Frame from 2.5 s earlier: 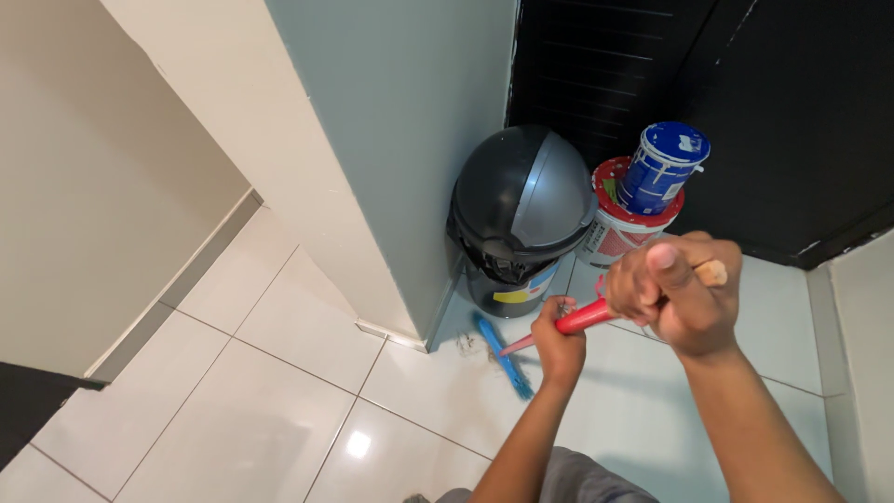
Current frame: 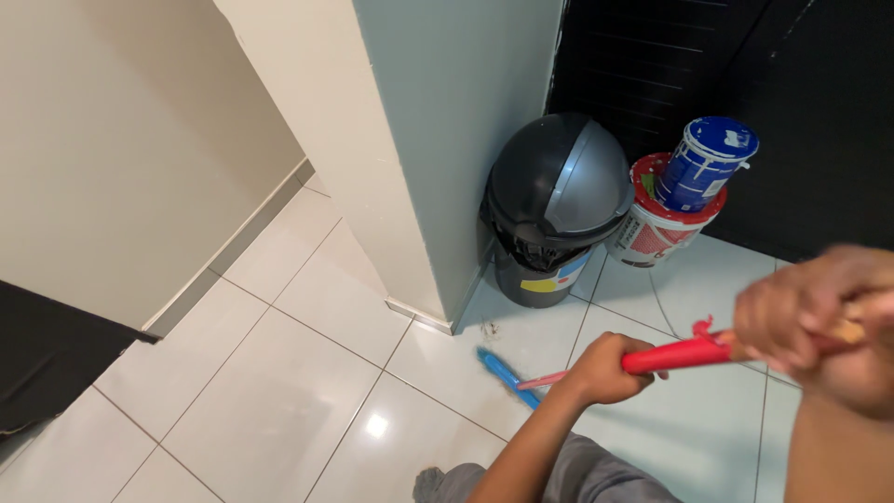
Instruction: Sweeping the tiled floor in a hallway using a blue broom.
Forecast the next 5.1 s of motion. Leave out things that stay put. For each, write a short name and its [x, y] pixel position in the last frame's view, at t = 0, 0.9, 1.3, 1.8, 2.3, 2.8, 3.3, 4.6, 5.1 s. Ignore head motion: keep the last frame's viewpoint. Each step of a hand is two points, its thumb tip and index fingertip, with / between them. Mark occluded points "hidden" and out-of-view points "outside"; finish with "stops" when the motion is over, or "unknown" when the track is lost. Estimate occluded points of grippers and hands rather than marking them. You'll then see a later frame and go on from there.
blue broom with red wooden handle: [631, 363] [535, 260] [476, 225] [502, 194] [525, 195] [486, 191] [478, 190] [462, 198] [466, 194]
left hand: [648, 381]/[667, 374] [568, 279]/[552, 260] [503, 242]/[492, 233] [541, 220]/[534, 210] [554, 220]/[539, 206] [493, 199]/[476, 195] [473, 185]/[462, 181] [450, 168]/[446, 163] [454, 174]/[445, 159]

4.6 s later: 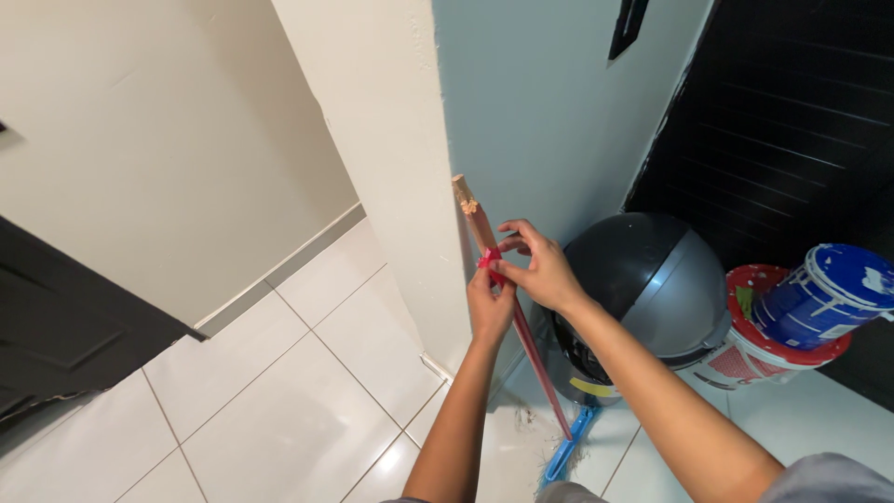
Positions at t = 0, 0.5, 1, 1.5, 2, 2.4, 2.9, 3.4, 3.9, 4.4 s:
blue broom with red wooden handle: [517, 313] [522, 309] [518, 307] [526, 311] [532, 305] [529, 298] [534, 298] [540, 293] [547, 289] [548, 288]
left hand: [509, 272]/[506, 264] [513, 279]/[506, 260] [513, 275]/[501, 256] [523, 285]/[514, 271] [531, 285]/[522, 268] [528, 282]/[516, 262] [536, 281]/[522, 260] [539, 279]/[518, 250] [542, 280]/[519, 245] [547, 279]/[518, 245]
right hand: [496, 263]/[499, 230] [490, 262]/[499, 229] [499, 258]/[499, 233] [507, 259]/[505, 232] [518, 253]/[514, 231] [499, 260]/[509, 215] [507, 258]/[521, 211] [517, 257]/[535, 211] [525, 255]/[544, 208] [536, 249]/[564, 199]

